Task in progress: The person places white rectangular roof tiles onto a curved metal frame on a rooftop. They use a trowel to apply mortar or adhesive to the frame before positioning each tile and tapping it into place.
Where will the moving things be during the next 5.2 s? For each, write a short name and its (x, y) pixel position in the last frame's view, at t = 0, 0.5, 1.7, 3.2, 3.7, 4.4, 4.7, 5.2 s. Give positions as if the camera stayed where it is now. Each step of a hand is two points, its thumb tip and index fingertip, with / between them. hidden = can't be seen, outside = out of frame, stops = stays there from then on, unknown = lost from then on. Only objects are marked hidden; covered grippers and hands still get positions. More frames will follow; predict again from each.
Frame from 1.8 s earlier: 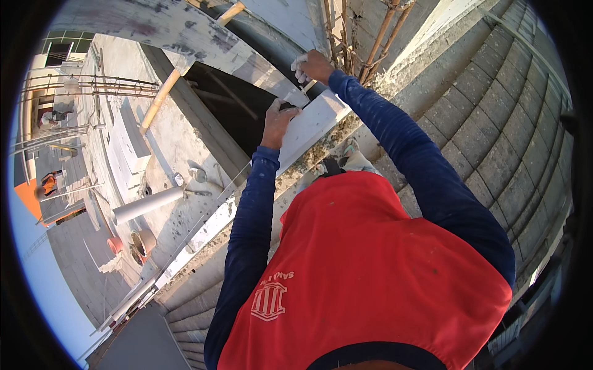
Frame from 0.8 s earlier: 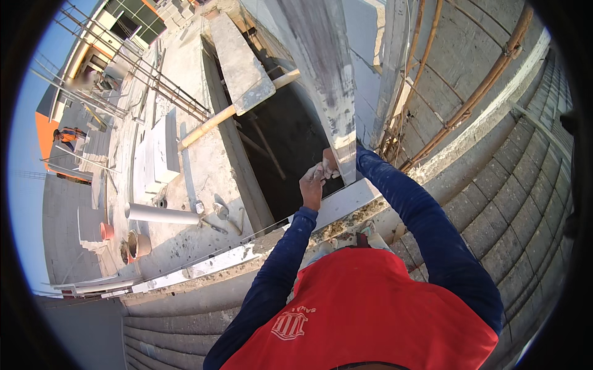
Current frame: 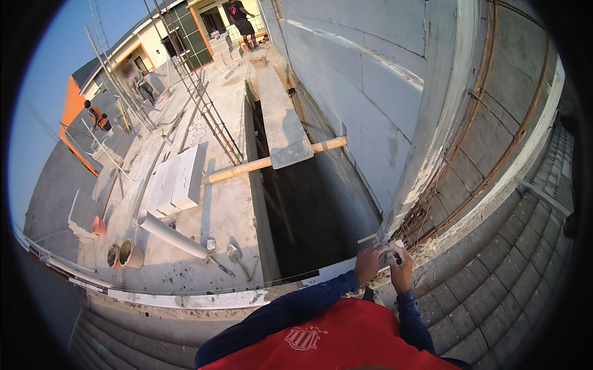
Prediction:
pointed steel trowel with wooden handle: (236, 256) (236, 256) (236, 256) (236, 256) (236, 256) (236, 256) (223, 262) (201, 270)
claw hammer with yellow and black handle: (220, 265) (220, 265) (220, 265) (220, 265) (220, 265) (220, 265) (210, 257) (193, 268)
thin white mason's string line: (296, 276) (298, 275) (295, 271) (260, 283) (244, 284) hidden hidden hidden
left hand: (386, 252)/(387, 244) (382, 249)/(376, 238) (388, 242)/(366, 222) outside outside outside outside (182, 323)/(192, 324)
right hand: (393, 256)/(391, 250) (399, 233)/(398, 236) (385, 218)/(384, 215) (258, 305)/(265, 302) (237, 277)/(243, 275) (256, 270)/(263, 262) (239, 274)/(244, 267) (210, 276)/(216, 276)

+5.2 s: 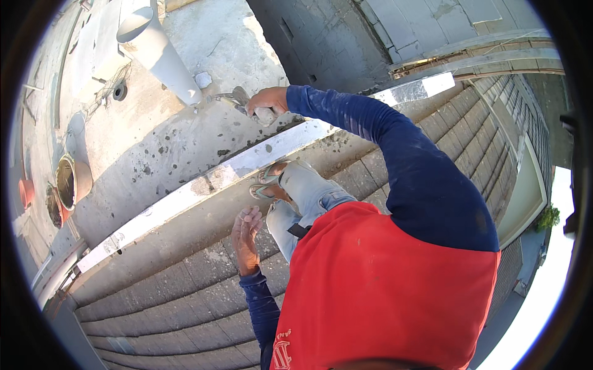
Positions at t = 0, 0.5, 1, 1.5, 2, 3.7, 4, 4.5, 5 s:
pointed steel trowel with wooden handle: (250, 104) (288, 180) (315, 206) (324, 217) (309, 233) (215, 297) (175, 309) (131, 330) (107, 330)
claw hammer with yellow and black handle: (235, 105) (259, 187) (279, 207) (308, 238) (305, 250) (213, 308) (176, 317) (131, 335) (107, 333)
white rectangular lightweight concrete block: hidden hidden hidden hidden hidden (107, 302) (96, 312) (72, 308) (59, 300)
left hand: (247, 218)/(250, 208) (299, 195)/(288, 171) (280, 205)/(287, 198) (306, 210)/(300, 209) (291, 224)/(294, 221) (223, 292)/(219, 285) (180, 302)/(177, 296) (137, 323)/(138, 321) (118, 319)/(120, 318)
right hand: (247, 115)/(250, 115) (289, 203)/(291, 182) (373, 140)/(374, 109) (420, 94)/(421, 78) (423, 98)/(421, 76) (107, 299)/(93, 296) (96, 310)/(85, 307) (70, 308)/(62, 302) (58, 300)/(51, 294)

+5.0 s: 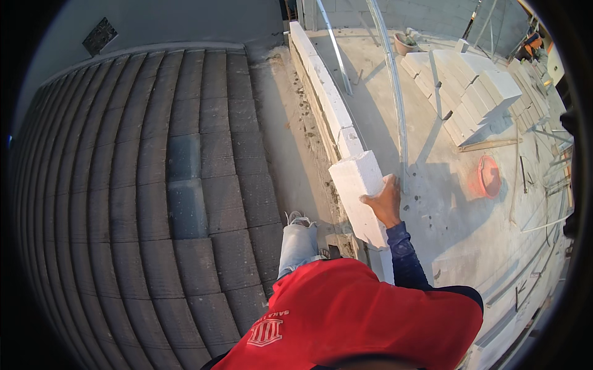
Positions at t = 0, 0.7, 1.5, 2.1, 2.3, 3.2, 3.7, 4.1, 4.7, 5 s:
pointed steel trowel with wooden handle: (250, 257) (239, 148) (232, 117) (238, 41) (260, 24) (322, 53) (371, 118) (363, 105) (352, 99) (352, 99)
claw hammer with yellow and black handle: (240, 247) (232, 133) (230, 108) (243, 30) (264, 15) (326, 44) (363, 110) (357, 96) stops
white rectangular lightweight concrete block: (364, 199) (327, 85) (297, 23) (299, 23) (296, 14) (297, 14) (297, 14) (297, 14) (292, 32) (294, 22)
left hand: (273, 301)/(275, 303) (240, 139)/(240, 144) (236, 110)/(235, 113) (237, 34)/(235, 35) (251, 16)/(251, 17) (298, 36)/(308, 41) (277, 19)/(279, 22) (280, 8)/(280, 11) (311, 20)/(312, 24) (292, 26)/(293, 29)
right hand: (364, 197)/(385, 181) (325, 82)/(341, 71) (294, 21)/(304, 13) (295, 23)/(305, 17) (292, 15)/(300, 13) (318, 45)/(318, 46) (378, 107)/(373, 113) (368, 96)/(369, 104) (290, 22)/(299, 20) (294, 18)/(303, 19)

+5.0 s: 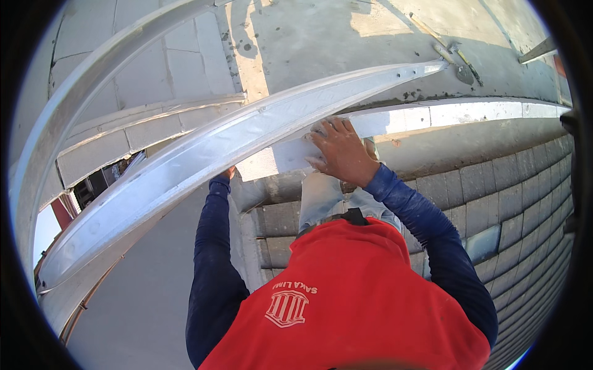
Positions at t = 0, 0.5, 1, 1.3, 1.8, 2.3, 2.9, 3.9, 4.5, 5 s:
white rectangular lightweight concrete block: (292, 154) (302, 154) (312, 164) (378, 165) (409, 168) (334, 108) (307, 78) (292, 68) hidden hidden
left hand: (227, 147)/(230, 144) (235, 161)/(237, 157) (251, 152)/(253, 150) (268, 153)/(269, 151) (300, 145)/(300, 141) (308, 150)/(305, 145) (313, 160)/(310, 151) (299, 146)/(292, 135) (257, 139)/(256, 133) (251, 139)/(251, 136)
right hand: (312, 160)/(311, 136) (300, 135)/(301, 115) (334, 174)/(317, 146) (394, 190)/(392, 151) (421, 190)/(427, 156) (355, 128)/(354, 91) (312, 86)/(306, 68) (294, 113)/(295, 106) (282, 93)/(280, 80) (328, 94)/(325, 81)

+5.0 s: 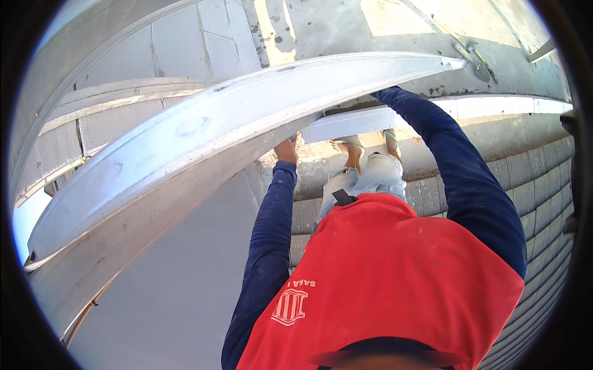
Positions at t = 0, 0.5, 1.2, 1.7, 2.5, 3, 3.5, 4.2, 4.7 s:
white rectangular lightweight concrete block: hidden (370, 81) (365, 120) (332, 128) (320, 137) (327, 134) stops
thin white mason's string line: hidden hidden hidden hidden (450, 102) (458, 111) (455, 109) (308, 79) (335, 60)
left hand: (282, 130)/(282, 127) (267, 142)/(271, 137) (258, 131)/(260, 123) (255, 124)/(261, 117) (254, 110)/(261, 107) (249, 107)/(257, 102) (249, 103)/(257, 100) (304, 76)/(309, 77) (301, 77)/(305, 83)
right hand: (361, 86)/(358, 75) (385, 98)/(378, 64) (384, 129)/(366, 100) (348, 139)/(335, 113) (357, 114)/(354, 106) (355, 110)/(355, 106) (352, 108)/(352, 102) (304, 65)/(295, 64) (365, 44)/(374, 49)

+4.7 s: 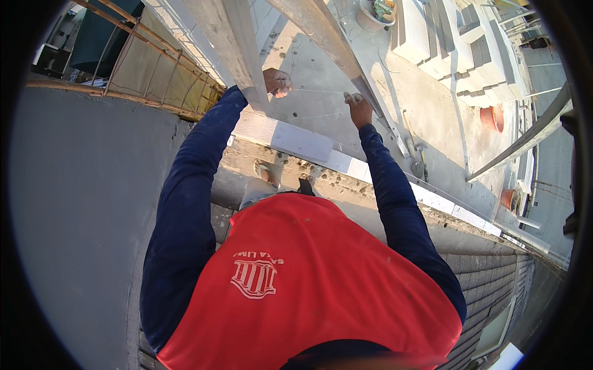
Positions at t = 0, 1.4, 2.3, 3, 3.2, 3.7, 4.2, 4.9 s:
thin white mason's string line: (318, 92) (294, 97) (300, 98) (306, 105) (314, 107) (305, 106) (331, 121) (341, 118)
left hand: (289, 85)/(287, 92) (288, 93)/(289, 99) (288, 100)/(284, 101) (293, 103)/(291, 105) (291, 104)/(291, 108) (223, 105)/(225, 106) (313, 114)/(316, 114) (321, 120)/(318, 121)
right hand: (345, 96)/(348, 104) (295, 101)/(294, 103) (319, 103)/(318, 107) (329, 109)/(324, 116) (342, 108)/(335, 111) (341, 113)/(340, 115) (343, 130)/(346, 132) (362, 128)/(356, 132)

